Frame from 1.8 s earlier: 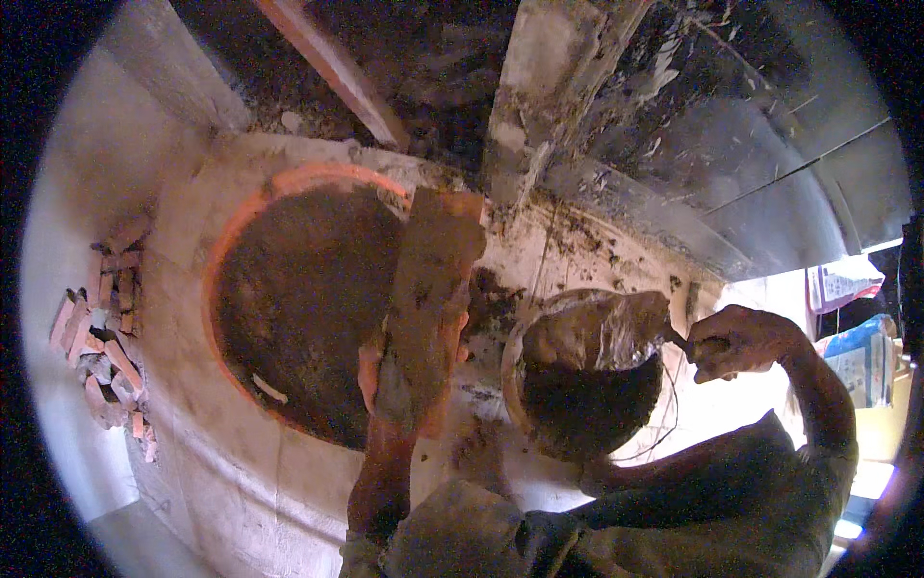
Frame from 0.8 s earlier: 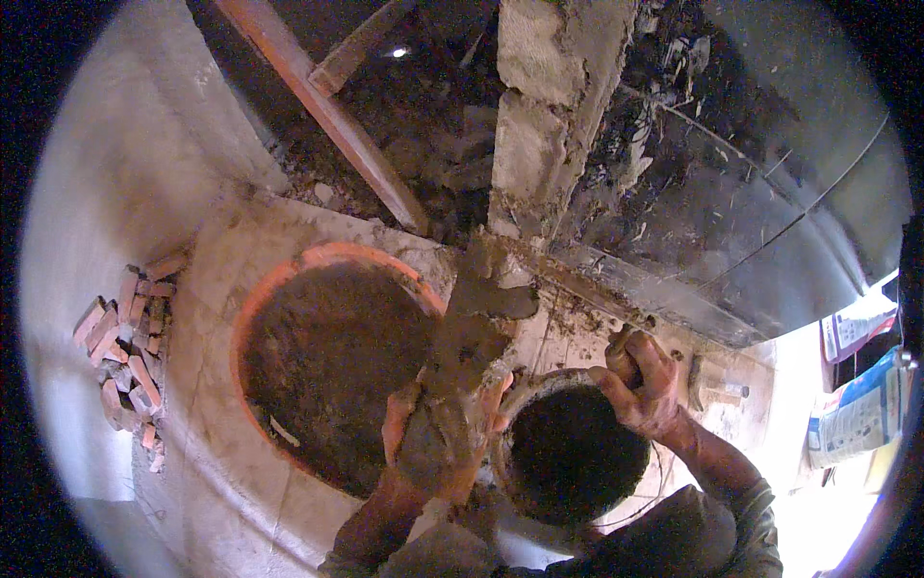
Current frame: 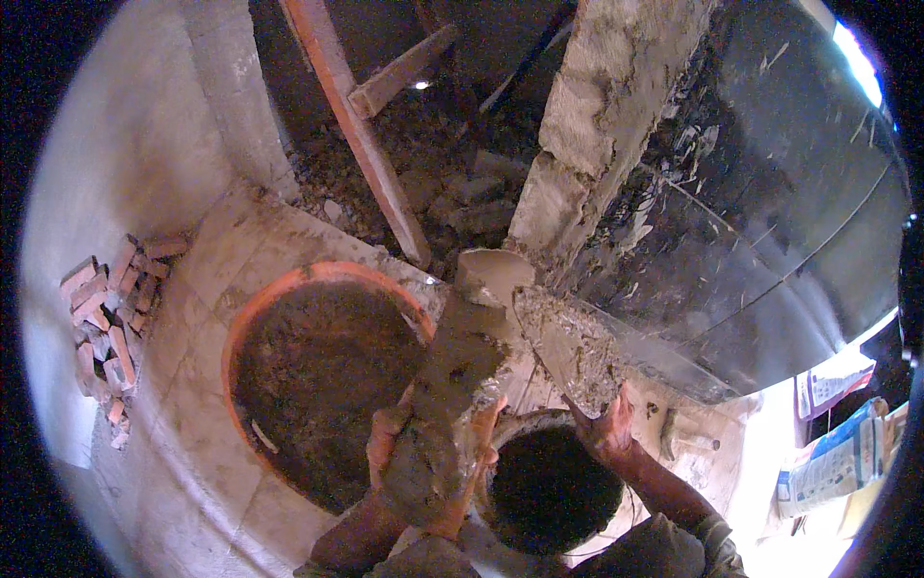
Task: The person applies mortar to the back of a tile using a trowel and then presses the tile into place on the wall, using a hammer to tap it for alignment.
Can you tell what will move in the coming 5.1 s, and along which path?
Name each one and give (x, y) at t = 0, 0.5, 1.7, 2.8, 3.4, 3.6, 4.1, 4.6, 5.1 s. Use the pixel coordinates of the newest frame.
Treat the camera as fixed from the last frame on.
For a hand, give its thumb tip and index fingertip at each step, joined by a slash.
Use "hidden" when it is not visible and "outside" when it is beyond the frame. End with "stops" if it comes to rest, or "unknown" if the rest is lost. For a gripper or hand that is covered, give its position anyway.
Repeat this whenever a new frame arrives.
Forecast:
narrow black tile strip with mortared back: (459, 376) (452, 367) (405, 351) (399, 379) (423, 379) (425, 376) (433, 358) (424, 354) (451, 365)
masonry trowel with wooden handle: (577, 358) (560, 342) (604, 385) (569, 489) (571, 494) (576, 479) (533, 383) (555, 394) (540, 338)
left hand: (383, 400)/(446, 378) (386, 376)/(456, 353) (365, 373)/(406, 354) (350, 394)/(390, 380) (383, 392)/(422, 375) (387, 385)/(423, 367) (380, 367)/(426, 353) (384, 363)/(426, 357) (398, 364)/(445, 357)
right hand: (577, 409)/(594, 382) (557, 406)/(585, 379) (617, 436)/(629, 416) (598, 514)/(591, 506) (612, 513)/(624, 510) (635, 509)/(641, 503) (553, 460)/(569, 441) (558, 452)/(576, 436) (536, 418)/(554, 404)

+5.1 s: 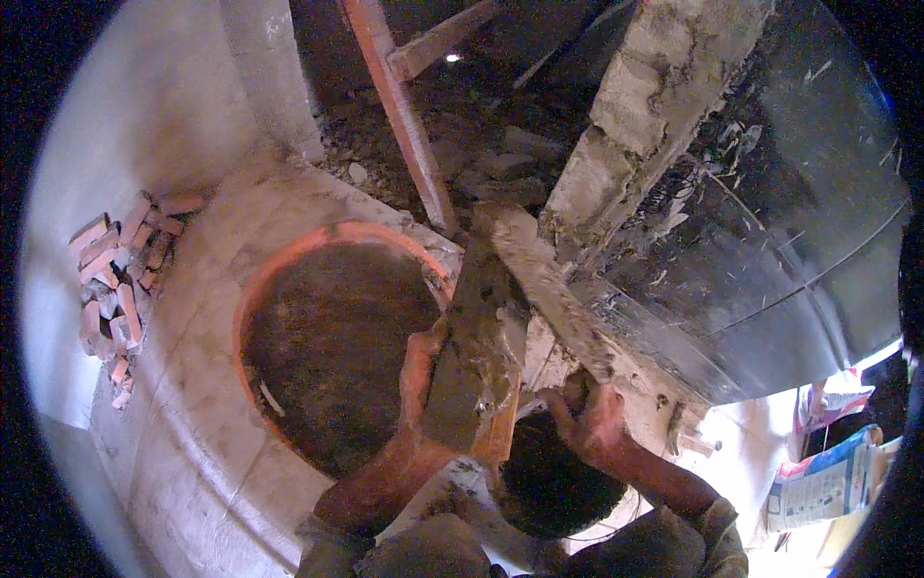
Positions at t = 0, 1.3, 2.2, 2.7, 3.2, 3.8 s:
narrow black tile strip with mortared back: (484, 332) (479, 359) (452, 374) (456, 341) (463, 338) (453, 336)
masonry trowel with wooden handle: (566, 315) (580, 222) (533, 311) (584, 284) (549, 349) (520, 390)
left hand: (429, 328)/(478, 324) (439, 361)/(469, 351) (427, 353)/(462, 348) (410, 337)/(453, 322) (424, 338)/(457, 317) (422, 330)/(454, 312)
right hand: (554, 396)/(575, 383) (674, 284)/(673, 260) (642, 336)/(632, 312) (658, 373)/(668, 351) (620, 402)/(607, 425) (596, 450)/(591, 465)

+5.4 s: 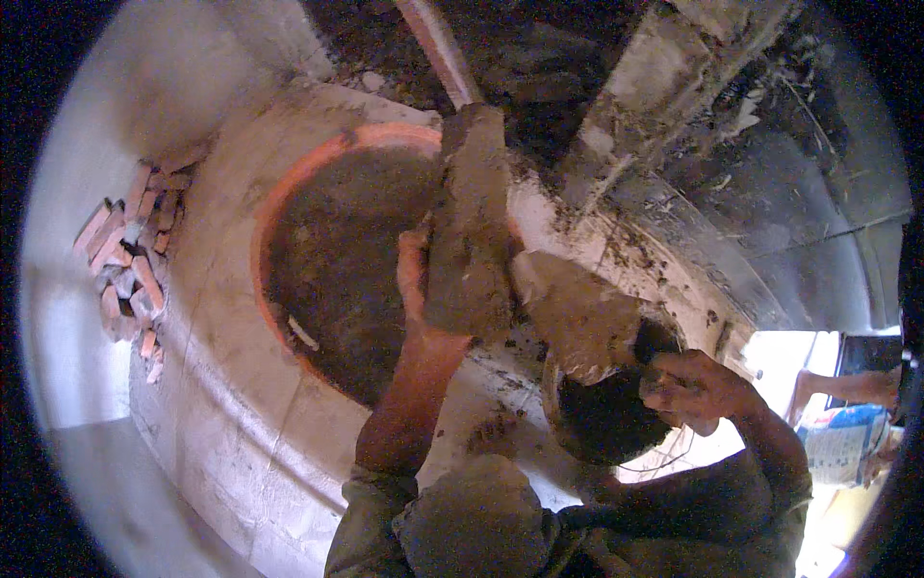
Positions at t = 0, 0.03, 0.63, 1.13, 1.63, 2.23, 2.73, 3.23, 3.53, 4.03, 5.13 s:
narrow black tile strip with mortared back: (471, 220) (469, 219) (473, 218) (438, 194) (444, 187) (555, 247) (597, 267) (633, 269) (671, 261) (762, 240) (778, 186)
masonry trowel with wooden handle: (592, 321) (596, 316) (608, 322) (648, 300) (640, 383) (676, 402) stops
left hand: (419, 225)/(471, 206) (418, 225)/(468, 206) (431, 221)/(466, 198) (383, 213)/(443, 186) (406, 208)/(433, 180) (493, 271)/(534, 249) (517, 272)/(553, 267) (517, 273)/(564, 308) (546, 256)/(602, 291) (711, 177)/(740, 239) (636, 145)/(669, 190)
right hand: (653, 404)/(659, 397) (655, 407)/(662, 397) (648, 383)/(657, 349) (670, 375)/(689, 362) (683, 427)/(684, 411) (637, 331)/(620, 292) (675, 314)/(638, 250) (741, 336)/(710, 258) (766, 314)/(723, 251) (822, 254)/(768, 212) (802, 216)/(779, 201)

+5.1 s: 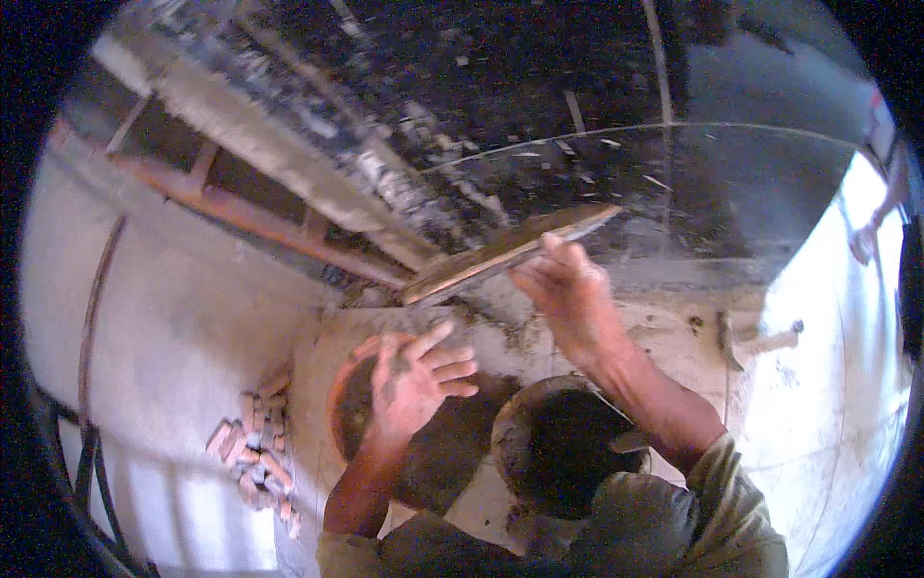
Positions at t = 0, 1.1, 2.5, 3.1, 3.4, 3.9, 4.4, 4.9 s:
narrow black tile strip with mortared back: (508, 251) (508, 274) (526, 263) (516, 268) (511, 265) (513, 267) (510, 267) (503, 269)
left hand: (386, 335)/(448, 325) (437, 362)/(459, 334) (462, 380)/(491, 348) (436, 375)/(471, 346) (392, 356)/(425, 323) (391, 351)/(422, 314) (406, 353)/(436, 325) (405, 358)/(430, 327)
right hand: (558, 240)/(539, 247) (533, 263)/(529, 270) (507, 288)/(548, 254) (503, 304)/(546, 253) (501, 307)/(543, 259) (505, 307)/(545, 258) (501, 309)/(541, 256) (507, 315)/(539, 256)

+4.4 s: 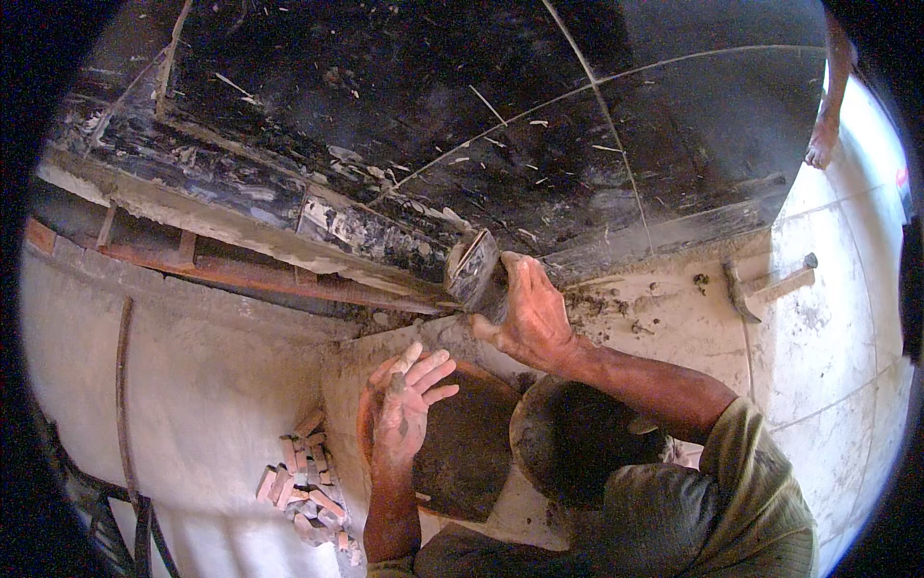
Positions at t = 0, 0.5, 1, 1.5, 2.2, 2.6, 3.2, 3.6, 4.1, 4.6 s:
narrow black tile strip with mortared back: (478, 275) (473, 278) (489, 264) (488, 271) (481, 279) (473, 292) (476, 287) (481, 292) (444, 267) (424, 318)
left hand: (394, 380)/(421, 346) (394, 385)/(417, 349) (394, 380)/(419, 347) (399, 384)/(417, 351) (381, 389)/(393, 357) (408, 389)/(389, 357) (451, 398)/(415, 355) (482, 387)/(450, 339) (445, 376)/(423, 340) (399, 347)/(353, 302)
right hand: (479, 318)/(507, 256) (489, 321)/(505, 257) (491, 307)/(513, 246) (490, 307)/(506, 250) (485, 299)/(501, 254) (477, 298)/(492, 277) (477, 286)/(499, 269) (475, 293)/(502, 264) (454, 324)/(486, 261) (453, 333)/(451, 283)

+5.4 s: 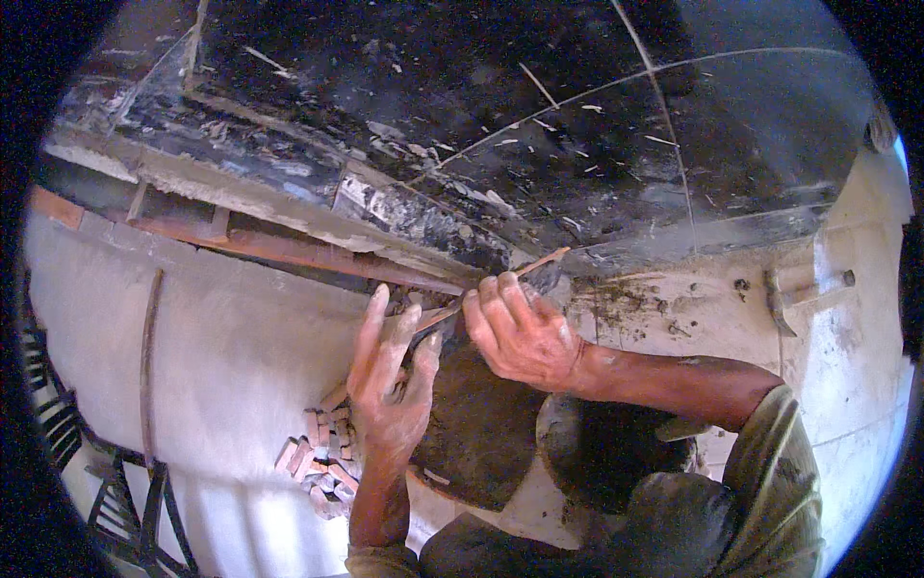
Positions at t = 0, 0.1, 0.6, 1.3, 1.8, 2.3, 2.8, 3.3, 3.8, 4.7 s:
narrow black tile strip with mortared back: (465, 306) (464, 310) (478, 310) (487, 316) (492, 322) (498, 330) (495, 334) (506, 322) (491, 288) (509, 256)
left hand: (428, 344)/(414, 311) (424, 346)/(416, 321) (411, 369)/(405, 351) (424, 381)/(417, 372) (432, 379)/(427, 372) (441, 368)/(433, 352) (442, 373)/(432, 352) (454, 370)/(440, 341) (452, 353)/(428, 321) (469, 344)/(450, 324)
right hand: (492, 332)/(477, 291) (491, 334)/(476, 296) (478, 351)/(460, 322) (479, 359)/(468, 337) (487, 356)/(471, 333) (492, 351)/(485, 329) (509, 340)/(493, 313) (503, 331)/(496, 309) (513, 294)/(498, 258) (529, 290)/(529, 237)

